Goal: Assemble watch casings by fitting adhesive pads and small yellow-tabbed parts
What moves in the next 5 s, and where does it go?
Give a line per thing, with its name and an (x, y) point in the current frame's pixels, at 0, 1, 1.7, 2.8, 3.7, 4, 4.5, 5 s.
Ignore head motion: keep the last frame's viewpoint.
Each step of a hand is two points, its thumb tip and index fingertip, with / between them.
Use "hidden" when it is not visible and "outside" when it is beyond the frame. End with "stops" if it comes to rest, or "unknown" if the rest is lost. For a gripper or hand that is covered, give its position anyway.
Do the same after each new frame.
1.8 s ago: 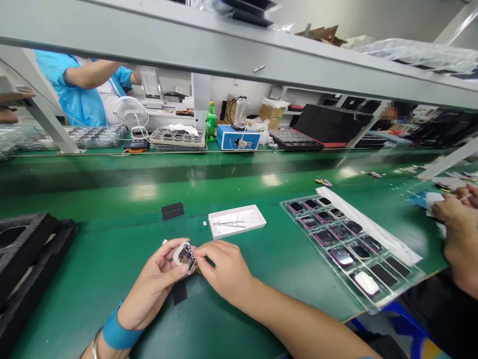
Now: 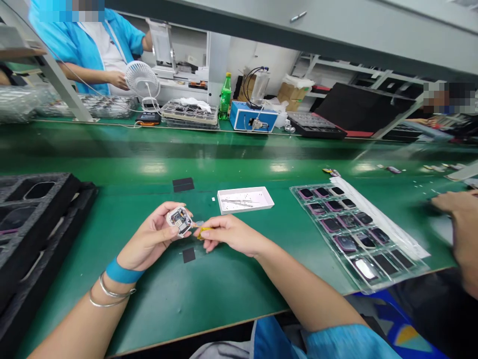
white watch casing with yellow-tabbed battery: (180, 221) (198, 239) (177, 237) (187, 241) (187, 240) (191, 242) (191, 240) (190, 226)
small black adhesive pad: (192, 254) (192, 254) (191, 256) (192, 238) hidden hidden hidden hidden
left hand: (183, 225)/(185, 207) (206, 232)/(207, 225) (185, 229)/(189, 223) (197, 231)/(196, 227) (197, 229)/(195, 226) (201, 234)/(200, 231) (201, 235)/(202, 228) (194, 224)/(199, 212)
right hand: (199, 238)/(194, 233) (200, 222)/(194, 216) (192, 252)/(192, 253) (193, 240)/(199, 237) (193, 240)/(192, 241) (196, 227)/(194, 224) (193, 228)/(190, 231) (195, 231)/(191, 212)

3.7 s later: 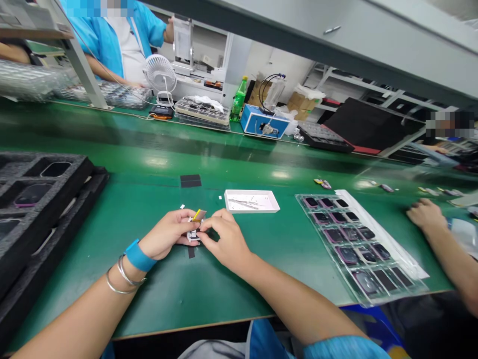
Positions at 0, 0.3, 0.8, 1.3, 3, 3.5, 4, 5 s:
white watch casing with yellow-tabbed battery: (195, 233) (199, 235) (199, 233) (199, 220) hidden hidden hidden hidden
purple watch casing with yellow-tabbed battery: (326, 184) (326, 184) (326, 184) (326, 184) (326, 184) hidden hidden (212, 212)
left hand: (206, 223)/(203, 221) (209, 229)/(208, 226) (209, 230)/(209, 224) (204, 218)/(208, 207) unknown
right hand: (201, 234)/(200, 234) (205, 221)/(203, 218) (202, 222)/(198, 225) (203, 225)/(201, 207) (206, 220)/(199, 209) (295, 168)/(295, 161) unknown

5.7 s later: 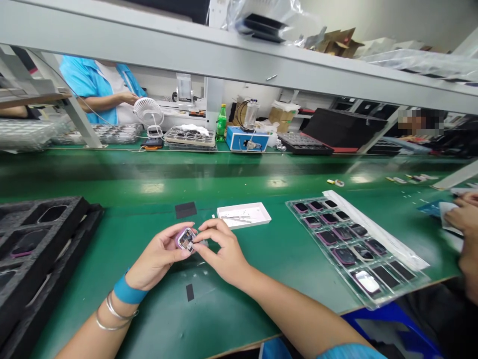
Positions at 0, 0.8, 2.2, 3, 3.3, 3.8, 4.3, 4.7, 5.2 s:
purple watch casing with yellow-tabbed battery: (186, 240) (190, 244) (196, 243) (194, 243) (198, 249) (183, 234) (197, 256) (194, 254) (169, 250)
left hand: (191, 250)/(192, 224) (194, 258)/(194, 229) (197, 252)/(195, 228) (195, 250)/(196, 228) (195, 257)/(200, 233) (185, 238)/(184, 219) (198, 253)/(205, 236) (202, 246)/(206, 241) (181, 240)/(185, 235)
right hand: (196, 245)/(194, 243) (195, 248)/(192, 250) (205, 241)/(201, 243) (204, 239)/(202, 245) (199, 248)/(198, 238) (195, 252)/(195, 244) (200, 242)/(195, 239) (198, 240)/(191, 235) (193, 284)/(189, 284)

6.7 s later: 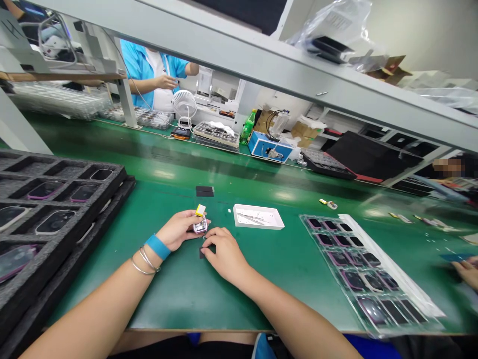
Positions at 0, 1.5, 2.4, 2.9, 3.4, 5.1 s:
purple watch casing with yellow-tabbed battery: (200, 225) (207, 237) (210, 237) (210, 235) (211, 226) hidden
small black adhesive pad: (202, 253) (215, 234) hidden hidden hidden hidden
left hand: (205, 218)/(206, 216) (220, 230)/(220, 228) (220, 230)/(220, 226) (219, 233)/(221, 225) (213, 224)/(217, 215) outside
right hand: (203, 250)/(201, 251) (215, 238)/(220, 229) (214, 230)/(218, 217) (216, 226)/(214, 227) (214, 230)/(211, 226) (204, 241)/(199, 225)

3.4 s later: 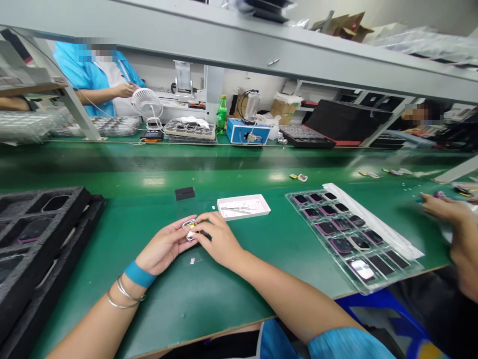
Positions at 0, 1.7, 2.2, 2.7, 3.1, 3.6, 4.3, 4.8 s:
white watch casing with yellow-tabbed battery: (302, 177) (302, 177) (302, 177) (302, 177) (290, 177) (260, 185) (200, 237) (196, 235)
backing sheet with two rows of black pads: (184, 193) (184, 193) hidden hidden hidden (178, 277) (190, 279) (190, 279)
clear plastic backing film: (196, 262) hidden (188, 246) hidden hidden hidden hidden hidden
left hand: (192, 228)/(197, 216) outside (166, 286)/(174, 251) unknown
right hand: (194, 233)/(190, 231) (188, 246)/(182, 231) (201, 226)/(184, 236) (278, 165)/(277, 160) (283, 178)/(285, 175) (243, 185)/(235, 170) (199, 242)/(191, 221) (204, 240)/(202, 237)

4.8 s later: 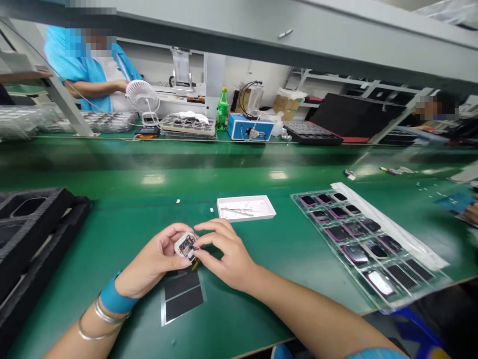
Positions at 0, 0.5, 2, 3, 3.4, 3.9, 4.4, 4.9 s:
white watch casing with yellow-tabbed battery: (187, 247) (188, 252) (188, 249) (184, 243) (187, 246) (197, 257) (195, 257) (190, 251)
left hand: (192, 258)/(193, 233) (196, 267)/(193, 239) (192, 258)/(189, 232) (190, 253)/(185, 228) (192, 256)/(189, 230) (198, 264)/(203, 240) (203, 254)/(206, 240) (197, 245)/(199, 237)
right hand: (197, 251)/(195, 248) (195, 254)/(195, 255) (227, 218)/(223, 220) (190, 269)/(196, 234) (207, 241)/(207, 228) (206, 243)/(195, 235) (202, 242)/(192, 233) (201, 237)/(199, 220)

